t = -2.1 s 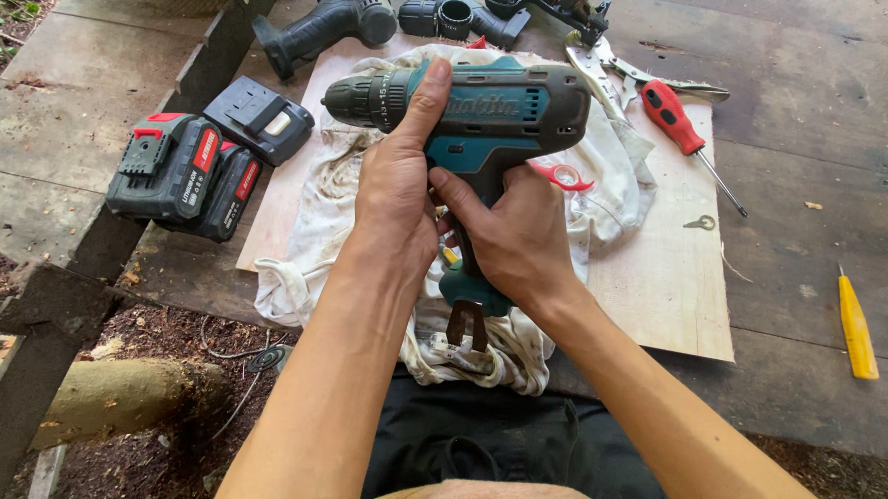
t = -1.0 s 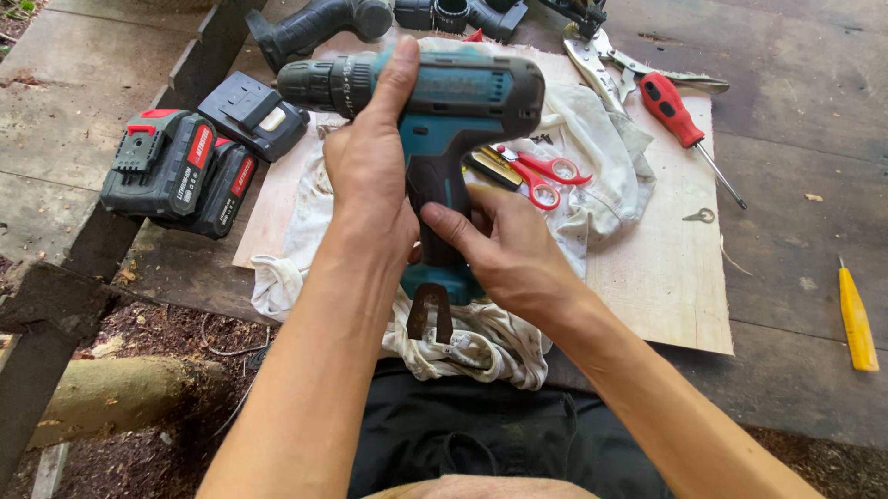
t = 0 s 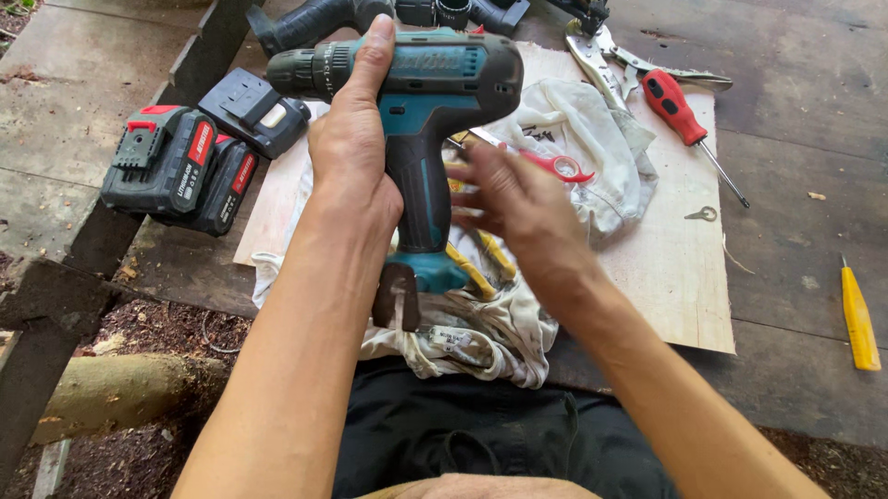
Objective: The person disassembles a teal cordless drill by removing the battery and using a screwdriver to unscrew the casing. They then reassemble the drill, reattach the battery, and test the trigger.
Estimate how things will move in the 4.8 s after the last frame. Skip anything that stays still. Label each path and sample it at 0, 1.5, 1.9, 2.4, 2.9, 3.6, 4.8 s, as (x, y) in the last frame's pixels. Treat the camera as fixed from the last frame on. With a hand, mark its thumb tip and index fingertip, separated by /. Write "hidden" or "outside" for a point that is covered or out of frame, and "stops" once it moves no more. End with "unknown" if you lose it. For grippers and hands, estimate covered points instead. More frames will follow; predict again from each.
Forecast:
teal cordless drill: (413, 100) (489, 154) (483, 173) (476, 165) (472, 162) (468, 161) (467, 154)
left hand: (382, 27)/(401, 47) (490, 179)/(485, 212) (471, 201)/(424, 214) (424, 178)/(419, 158) (429, 172)/(410, 158) (427, 185)/(410, 173) (420, 175)/(411, 89)
right hand: (482, 151)/(451, 160) (540, 114)/(500, 163) (517, 129)/(493, 177) (519, 97)/(511, 172) (506, 98)/(489, 167) (505, 104)/(494, 177) (508, 96)/(481, 144)

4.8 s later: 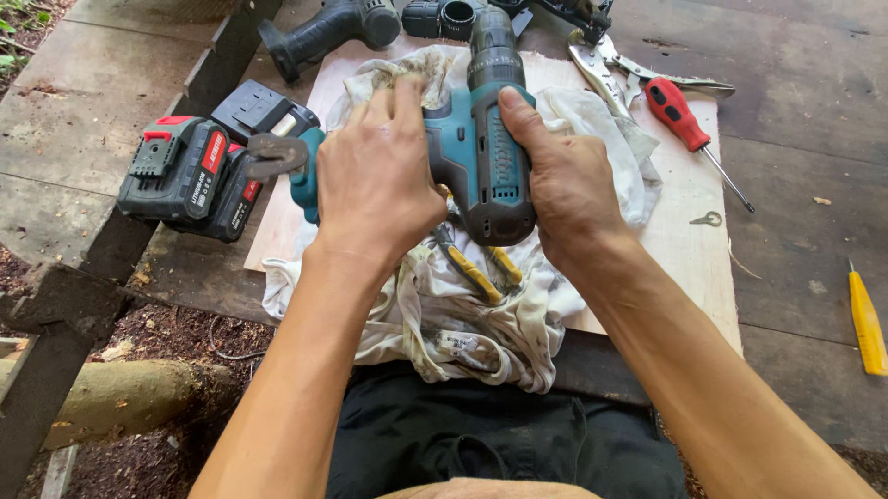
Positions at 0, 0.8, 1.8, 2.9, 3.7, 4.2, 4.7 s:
teal cordless drill: (472, 152) (482, 150) (454, 140) (469, 93) (457, 78) (451, 105) (423, 61)
left hand: (425, 173)/(417, 89) (463, 163)/(479, 168) (470, 154)/(488, 153) (496, 142)/(488, 50) (477, 82)/(472, 72) (436, 105)/(459, 106) (451, 84)/(425, 48)
right hand: (513, 94)/(486, 143) (536, 113)/(504, 157) (557, 109)/(498, 150) (518, 75)/(511, 116) (534, 53)/(511, 61) (511, 96)/(494, 107) (499, 85)/(476, 64)

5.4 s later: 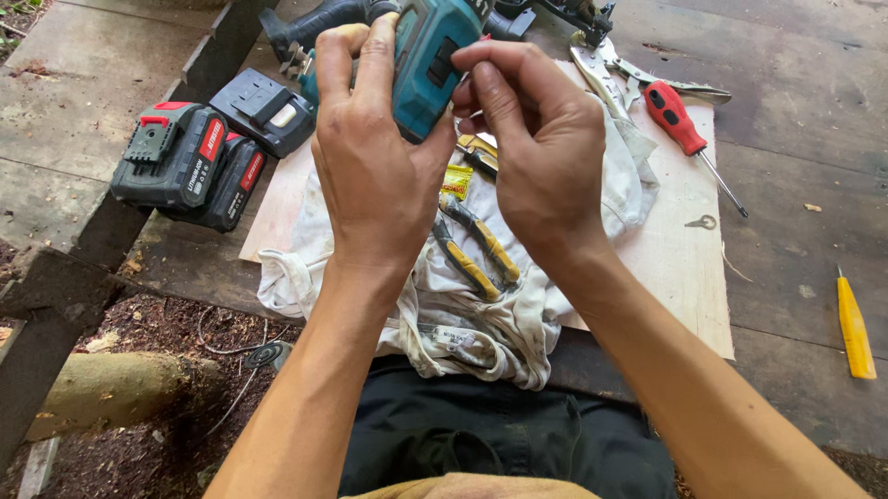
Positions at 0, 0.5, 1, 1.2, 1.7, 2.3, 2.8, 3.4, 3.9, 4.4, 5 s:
teal cordless drill: (420, 67) (425, 61) (442, 62) (449, 61) (417, 36) (395, 106) (441, 156) (449, 168) stops
left hand: (455, 95)/(388, 12) (459, 94)/(389, 16) (468, 94)/(410, 23) (474, 95)/(415, 18) (450, 20)/(423, 9) (353, 97)/(384, 102) (394, 148)/(429, 157) (406, 171)/(438, 177) (408, 172)/(438, 177) (406, 178)/(434, 181) (405, 179)/(434, 184)
right hand: (479, 68)/(460, 54) (467, 92)/(467, 79) (479, 68)/(487, 79) (486, 51)/(499, 71) (526, 92)/(514, 99) (562, 131)/(563, 131) (544, 146)/(542, 136) (564, 135)/(564, 131) (560, 139)/(567, 136) (553, 140)/(559, 134) (550, 145)/(556, 131)

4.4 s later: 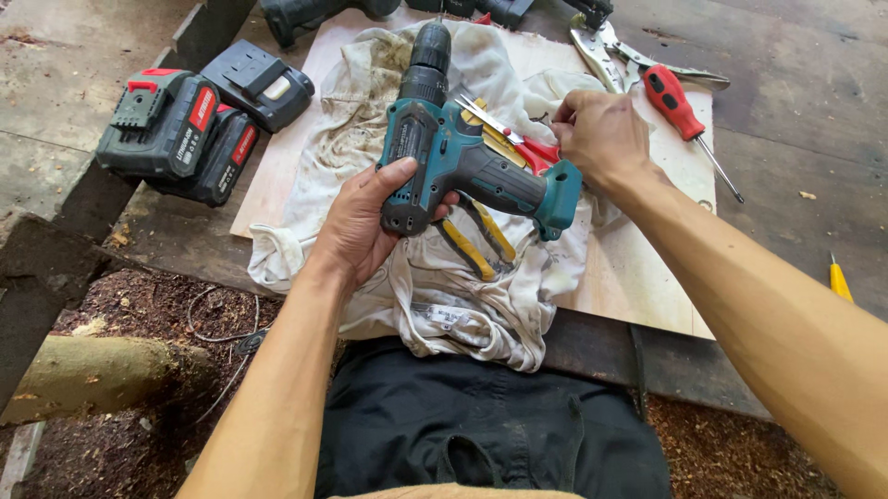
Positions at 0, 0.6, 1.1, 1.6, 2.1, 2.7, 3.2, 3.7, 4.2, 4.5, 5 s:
teal cordless drill: (441, 157) (443, 153) (441, 155) (440, 153) (440, 135) (427, 149) (411, 148) (327, 80) (331, 64) (323, 53) (322, 82)
left hand: (406, 159)/(434, 165) (405, 160)/(433, 168) (405, 161)/(433, 170) (409, 158)/(433, 165) (416, 136)/(439, 137) (417, 151)/(434, 155) (417, 156)/(434, 157) (352, 93)/(354, 88) (366, 103)/(358, 85) (359, 95)/(329, 70) (362, 116)/(316, 108)
right hand: (555, 128)/(561, 122) (552, 132)/(557, 119) (555, 141)/(558, 135) (547, 99)/(561, 97) (447, 47)/(442, 35) (406, 75)/(400, 61) (385, 82)/(396, 69) outside outside outside (336, 4)/(350, 3)

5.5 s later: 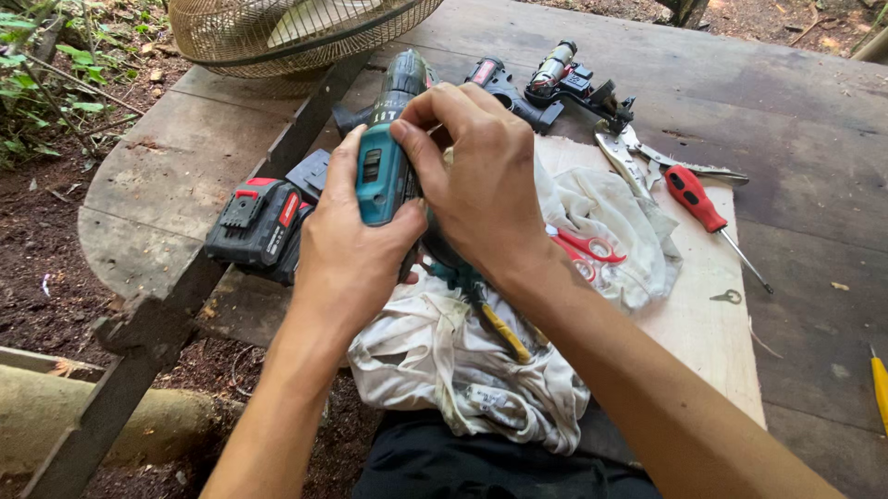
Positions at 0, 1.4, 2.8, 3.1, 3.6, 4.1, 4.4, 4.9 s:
teal cordless drill: (388, 169) (389, 173) (379, 173) (384, 175) (391, 181) (389, 196) stops
black and yellow screwdriver: hidden (493, 204) (494, 108) (491, 124) (496, 134) (512, 141) (511, 126) (505, 130)
left hand: (421, 197)/(363, 123) (410, 200)/(347, 124) (397, 198)/(347, 124) (398, 201)/(350, 127) (409, 199)/(350, 118) (407, 219)/(343, 146) (408, 222)/(346, 150) (410, 215)/(348, 136)
right hand: (398, 124)/(414, 118) (498, 187)/(501, 183) (523, 114)/(523, 96) (506, 129)/(510, 108) (510, 140)/(514, 117) (526, 147)/(537, 121) (535, 125)/(544, 104) (526, 124)/(536, 110)

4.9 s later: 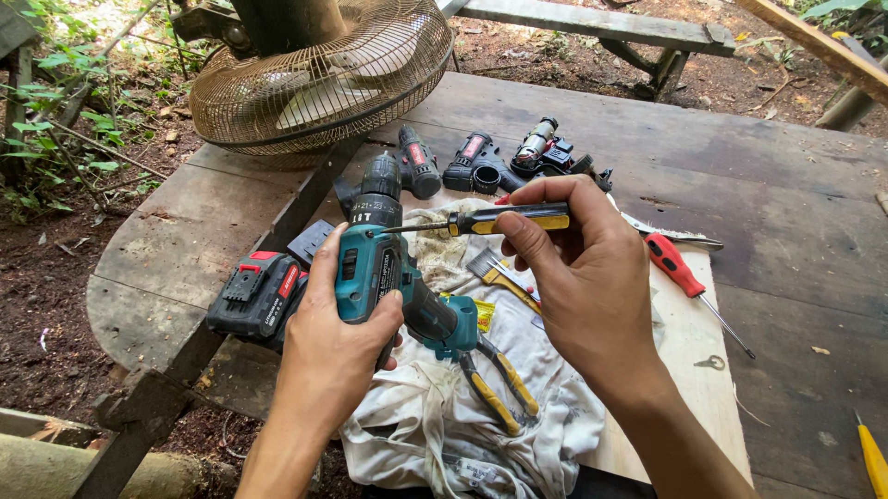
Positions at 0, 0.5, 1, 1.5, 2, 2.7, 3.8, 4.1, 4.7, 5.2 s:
teal cordless drill: (383, 270) (386, 269) (385, 266) (383, 268) (385, 267) (389, 267) (411, 263) (411, 262) (418, 261) (417, 258)
black and yellow screwdriver: (486, 222) (479, 224) (478, 219) (477, 220) (479, 221) (479, 220) (507, 228) (508, 234) (519, 234) (519, 232)
left hand: (399, 294)/(341, 219) (406, 293)/(347, 221) (404, 290)/(346, 215) (402, 294)/(340, 220) (406, 293)/(344, 219) (405, 296)/(346, 212) (427, 291)/(379, 205) (425, 292)/(378, 202) (436, 291)/(391, 199) (433, 289)/(389, 200)
right hand: (504, 218)/(514, 203) (496, 222)/(506, 205) (519, 194)/(509, 191) (514, 209)/(519, 165) (520, 214)/(529, 172) (523, 210)/(527, 202) (511, 231)/(524, 218) (502, 236)/(509, 217) (498, 254)/(511, 225) (499, 248)/(514, 228)

